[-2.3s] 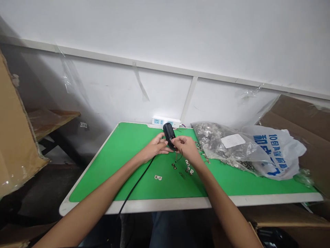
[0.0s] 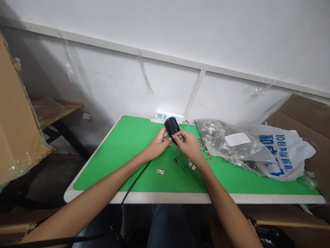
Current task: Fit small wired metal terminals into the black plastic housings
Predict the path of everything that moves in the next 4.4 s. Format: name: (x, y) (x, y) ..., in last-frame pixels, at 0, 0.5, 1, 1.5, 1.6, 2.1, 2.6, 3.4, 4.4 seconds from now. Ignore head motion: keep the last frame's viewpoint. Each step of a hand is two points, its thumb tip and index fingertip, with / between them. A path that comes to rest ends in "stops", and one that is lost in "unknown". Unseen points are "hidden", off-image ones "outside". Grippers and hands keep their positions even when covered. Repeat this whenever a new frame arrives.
black plastic housing: (172, 129) (171, 128) (172, 127) (174, 130) (173, 132) (174, 132) (171, 131) (169, 156) (176, 133)
wired metal terminal: (174, 137) (173, 137) (173, 136) (176, 139) (176, 140) (176, 135) (180, 131) hidden hidden
left hand: (176, 138)/(174, 127) (176, 136)/(174, 125) (176, 139)/(175, 129) (175, 149)/(177, 132) (175, 147)/(176, 133) (179, 146)/(176, 131) (170, 131)/(168, 125) (171, 137)/(172, 129) (175, 138)/(178, 128)
right hand: (173, 136)/(173, 139) (174, 136)/(173, 139) (174, 136)/(174, 137) (175, 140)/(175, 134) (176, 140)/(176, 134) (174, 136)/(176, 132) (181, 127)/(178, 130) (171, 137)/(170, 131) (184, 124)/(177, 128)

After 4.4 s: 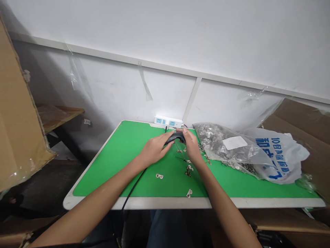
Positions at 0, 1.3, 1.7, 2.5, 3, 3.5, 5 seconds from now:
black plastic housing: (175, 137) (176, 144) (175, 136) (162, 128) (157, 130) (153, 124) (158, 123)
small metal terminal plate: (189, 194) (189, 194) (189, 194) (186, 191) (182, 149) (160, 137) (163, 138)
left hand: (174, 143)/(177, 133) (174, 145)/(180, 136) (174, 141)/(176, 131) (159, 127)/(161, 124) (163, 127)/(163, 125) (156, 123)/(151, 121) (160, 126)/(161, 116)
right hand: (183, 129)/(176, 132) (184, 127)/(178, 135) (187, 127)/(178, 133) (188, 199)/(182, 192) (181, 150)/(182, 146) (157, 137)/(163, 139) (160, 135)/(167, 136)

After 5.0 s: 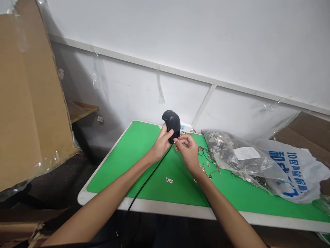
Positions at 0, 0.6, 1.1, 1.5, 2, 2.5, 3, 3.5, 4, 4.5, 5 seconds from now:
black plastic housing: (173, 125) (173, 126) (175, 126) (178, 125) (173, 131) (170, 141) (167, 138) (168, 138) (168, 139) (170, 139) (172, 142)
small metal terminal plate: (175, 141) (175, 140) hidden hidden hidden hidden (183, 139) (183, 140) stops
left hand: (176, 130)/(176, 119) (172, 127)/(175, 122) (178, 139)/(174, 126) (184, 143)/(176, 126) (187, 149)/(183, 133) (182, 148)/(181, 135) (182, 146)/(182, 133) (181, 148)/(182, 136) (181, 146)/(182, 135) (181, 148)/(182, 136) (184, 151)/(186, 137)
right hand: (174, 138)/(180, 140) (174, 138)/(178, 139) (180, 135)/(183, 137) (181, 135)/(184, 137) (185, 138)/(180, 135) (179, 141)/(185, 148) (180, 139)/(184, 147) (182, 138)/(186, 147) (183, 139)/(187, 147) (181, 139)/(186, 147) (183, 142)/(188, 148)

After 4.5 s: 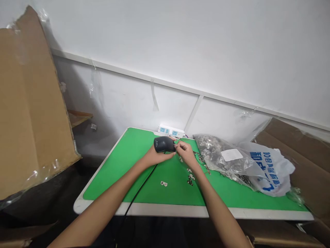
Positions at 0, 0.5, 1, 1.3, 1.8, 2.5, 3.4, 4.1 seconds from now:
black plastic housing: (164, 145) (166, 148) (165, 148) (166, 148) (166, 151) (166, 149) (163, 140) (172, 137)
right hand: (174, 145)/(178, 152) (176, 147)/(181, 153) (179, 148)/(181, 149) (180, 145)/(181, 146) (177, 147)/(180, 149) (179, 145)/(180, 151) (176, 144)/(173, 146) (177, 140)/(178, 144)

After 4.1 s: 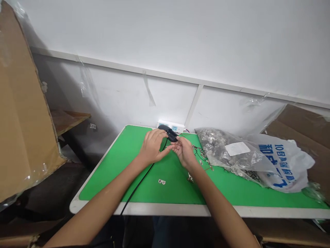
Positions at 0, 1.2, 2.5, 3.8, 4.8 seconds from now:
black plastic housing: (169, 133) (161, 151) (157, 154) (170, 143) (169, 142)
left hand: (171, 145)/(168, 137) (152, 139)/(159, 150) (139, 123)/(153, 143) (168, 139)/(168, 136) (167, 135)/(168, 138)
right hand: (175, 136)/(177, 139) (157, 157)/(158, 152) unknown

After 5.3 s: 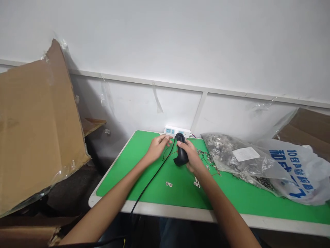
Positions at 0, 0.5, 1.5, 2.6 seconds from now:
wired metal terminal: (169, 142) (165, 149) hidden hidden
left hand: (171, 136)/(173, 137) (173, 145)/(173, 140) (180, 151)/(186, 143) (183, 160)/(184, 143)
right hand: (178, 141)/(180, 142) (179, 141)/(175, 143) (187, 140)/(182, 145) (190, 141)/(184, 138)

